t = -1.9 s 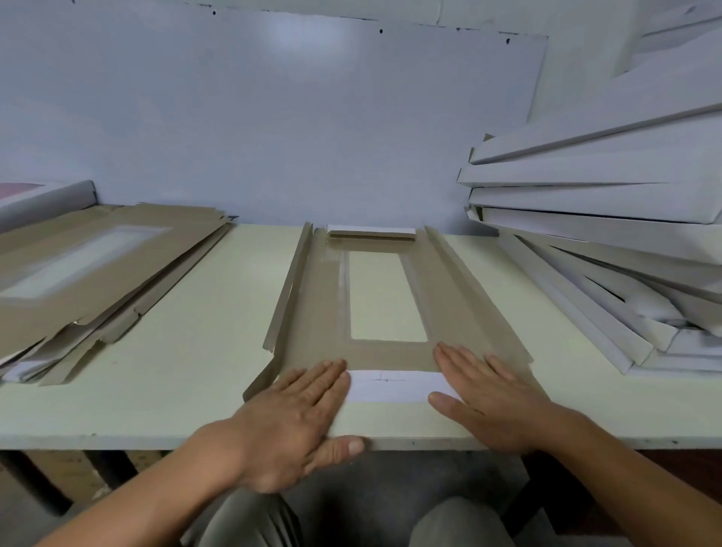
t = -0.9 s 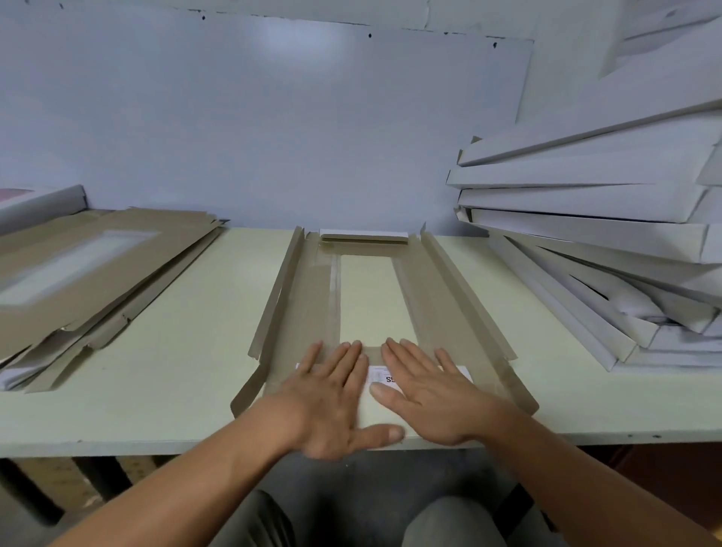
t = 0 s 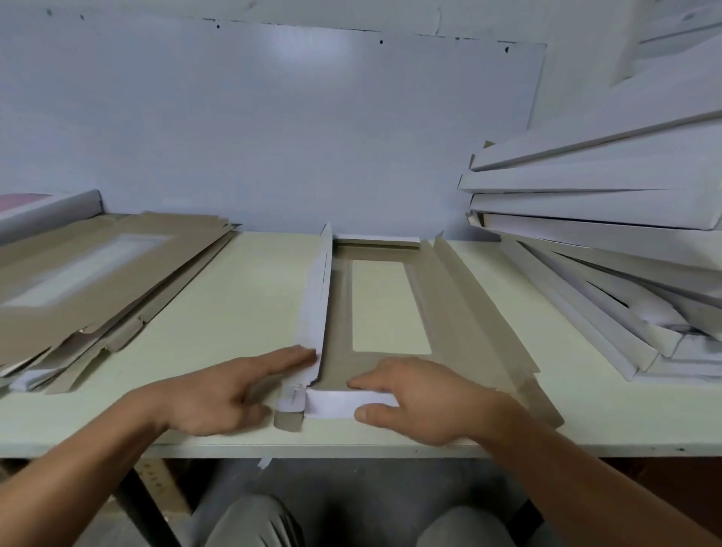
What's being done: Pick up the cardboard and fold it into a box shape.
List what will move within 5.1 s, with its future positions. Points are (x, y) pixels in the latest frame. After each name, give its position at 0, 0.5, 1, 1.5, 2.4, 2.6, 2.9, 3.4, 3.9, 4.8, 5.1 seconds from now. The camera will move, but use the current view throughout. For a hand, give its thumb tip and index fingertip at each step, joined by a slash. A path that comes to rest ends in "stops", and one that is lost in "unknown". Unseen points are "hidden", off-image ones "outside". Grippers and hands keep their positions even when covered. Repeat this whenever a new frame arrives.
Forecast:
white and brown cardboard box with window: (386, 310) (387, 315) (391, 310) (392, 310) (392, 309) (393, 309) (396, 310) (395, 310) (399, 314) stops
left hand: (263, 412)/(310, 352) (308, 371)/(311, 385) (345, 377)/(336, 381) (345, 377)/(336, 379) (345, 377)/(336, 379) (345, 378)/(337, 380) (345, 378)/(336, 380) (346, 379)/(334, 382) (363, 415)/(331, 382) (348, 459)/(365, 394) (354, 380)/(333, 399)
right hand: (358, 408)/(351, 389) (369, 507)/(360, 458) (514, 346)/(505, 350) (484, 360)/(478, 336) (490, 375)/(483, 362) (496, 383)/(492, 385) (498, 392)/(494, 391) (517, 389)/(488, 400) (503, 406)/(505, 411) (479, 383)/(472, 382) (483, 366)/(497, 392)

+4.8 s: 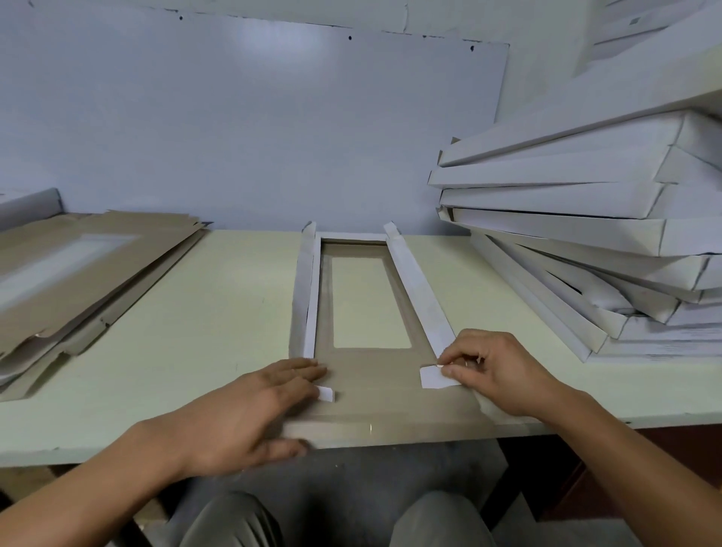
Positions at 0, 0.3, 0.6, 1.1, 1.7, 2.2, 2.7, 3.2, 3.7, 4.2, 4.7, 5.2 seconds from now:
white and brown cardboard box with window: (367, 307) (366, 307) (366, 307) (366, 306) (357, 307) (343, 340) (329, 324) (355, 312) (367, 315) (367, 316) (372, 314) (374, 314)
left hand: (316, 449)/(334, 386) (321, 371)/(302, 392) (314, 344)/(295, 362) (311, 346)/(318, 353) (370, 395)/(385, 380) (189, 421)/(212, 407) (269, 377)/(305, 363) (292, 395)/(313, 401) (303, 437)/(309, 417) (313, 399)/(304, 416) (352, 394)/(329, 415) (357, 402)/(335, 412)
right hand: (445, 370)/(438, 369) (447, 353)/(461, 378) (452, 358)/(474, 381) (430, 349)/(432, 346) (400, 392)/(417, 400) (418, 370)/(405, 362) (318, 371)/(341, 365) (330, 333)/(340, 352) (362, 436)/(382, 421) (387, 458)/(366, 454) (441, 356)/(450, 369) (499, 402)/(500, 396)

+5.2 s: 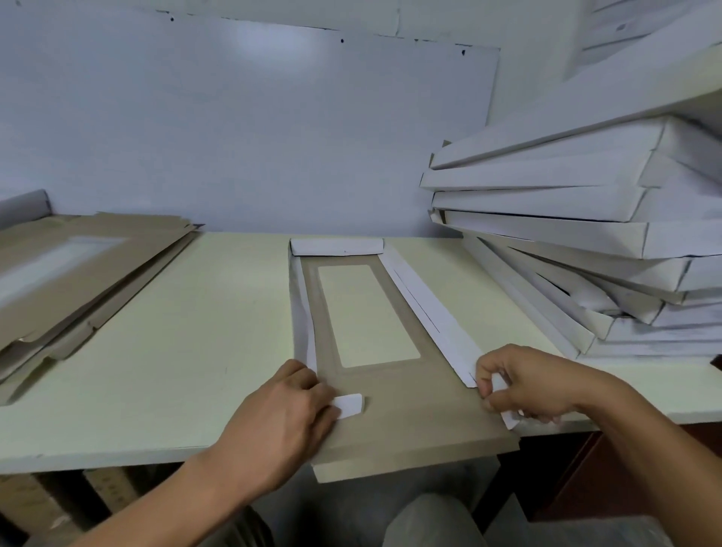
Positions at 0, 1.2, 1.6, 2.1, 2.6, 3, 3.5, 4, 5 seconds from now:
left hand: (345, 406)/(324, 416) (329, 398)/(319, 405) (359, 432)/(339, 408) (327, 419)/(324, 423) (329, 393)/(322, 412) (332, 379)/(315, 405) (333, 376)/(309, 403) (325, 377)/(309, 400) (352, 400)/(327, 413)
right hand: (488, 404)/(489, 399) (463, 388)/(465, 392) (458, 396)/(477, 396) (460, 404)/(478, 406) (467, 366)/(474, 408) (464, 379)/(500, 401) (454, 382)/(501, 397) (432, 430)/(422, 395) (429, 397)/(422, 386)

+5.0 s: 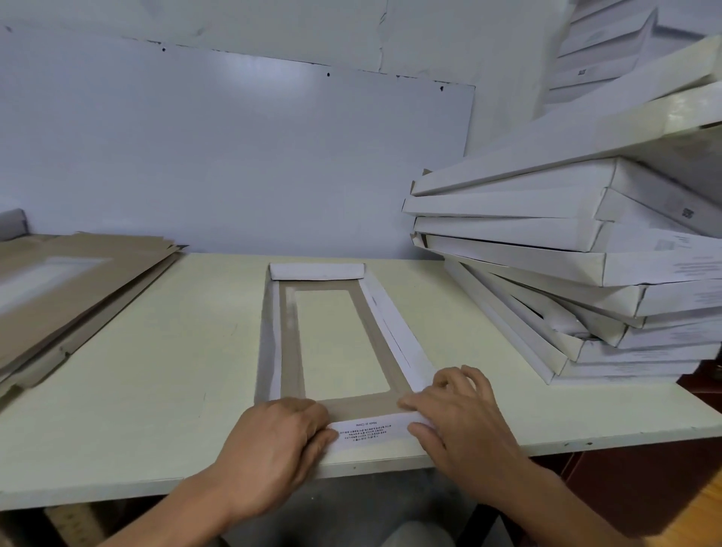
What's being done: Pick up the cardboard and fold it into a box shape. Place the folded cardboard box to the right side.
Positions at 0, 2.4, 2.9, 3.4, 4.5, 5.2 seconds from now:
white and brown cardboard box with window: (335, 344) (539, 96) stops
brown cardboard box blank with window: (28, 291) hidden hidden (89, 290) (300, 350) (299, 348)

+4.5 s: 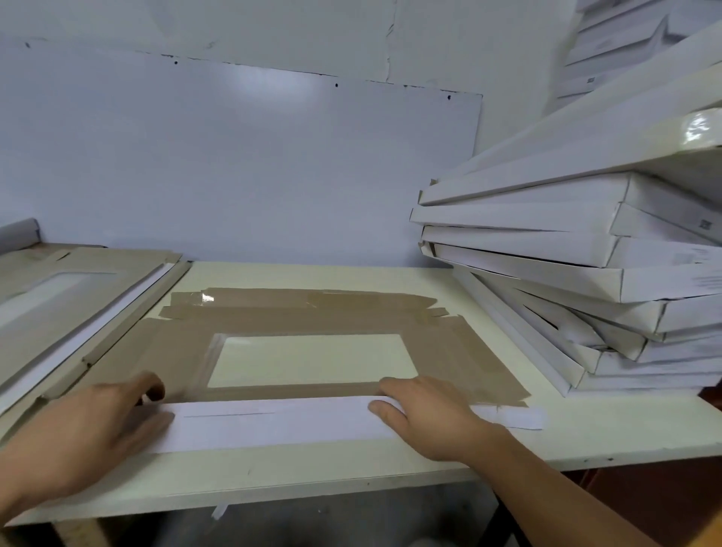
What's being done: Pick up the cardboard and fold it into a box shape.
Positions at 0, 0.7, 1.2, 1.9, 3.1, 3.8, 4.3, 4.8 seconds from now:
brown cardboard box blank with window: (310, 360) (310, 359) (308, 360) (313, 362) (308, 358) (320, 351) (307, 340) (311, 334)
left hand: (155, 416)/(144, 407) (261, 490)/(275, 397) (188, 446)/(205, 408) (312, 406)/(317, 375) (360, 510)/(358, 454) (160, 436)/(202, 442) (134, 324)/(171, 307) (290, 411)/(289, 363)
right hand: (372, 398)/(388, 413) (371, 413)/(371, 373) (418, 429)/(416, 375) (319, 393)/(311, 365) (331, 433)/(347, 435) (427, 369)/(391, 362) (366, 380)/(384, 382) (332, 380)/(328, 357)

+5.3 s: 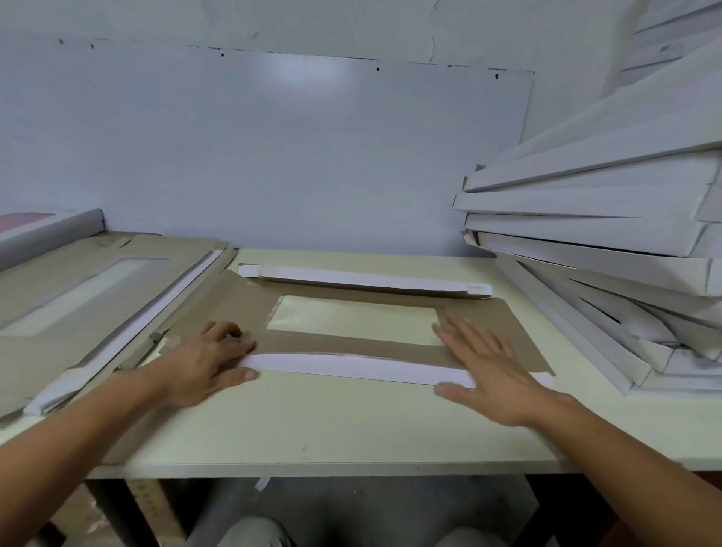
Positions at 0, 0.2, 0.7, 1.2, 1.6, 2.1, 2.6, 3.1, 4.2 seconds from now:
brown cardboard box blank with window: (355, 320) (356, 320) (356, 321) (356, 328) (357, 328) (354, 324) (366, 313) stops
left hand: (254, 370)/(254, 345) (257, 362)/(240, 362) (249, 355)/(259, 347) (328, 349)/(331, 322) (274, 344)/(261, 320) (338, 361)/(327, 303) (362, 488)/(352, 467) (331, 383)/(320, 390) (314, 407)/(308, 403)
right hand: (439, 382)/(436, 326) (416, 384)/(408, 362) (433, 363)/(417, 367) (326, 368)/(329, 340) (457, 365)/(454, 341) (427, 396)/(455, 388) (317, 361)/(313, 372) (393, 403)/(404, 415) (405, 413)/(399, 394)

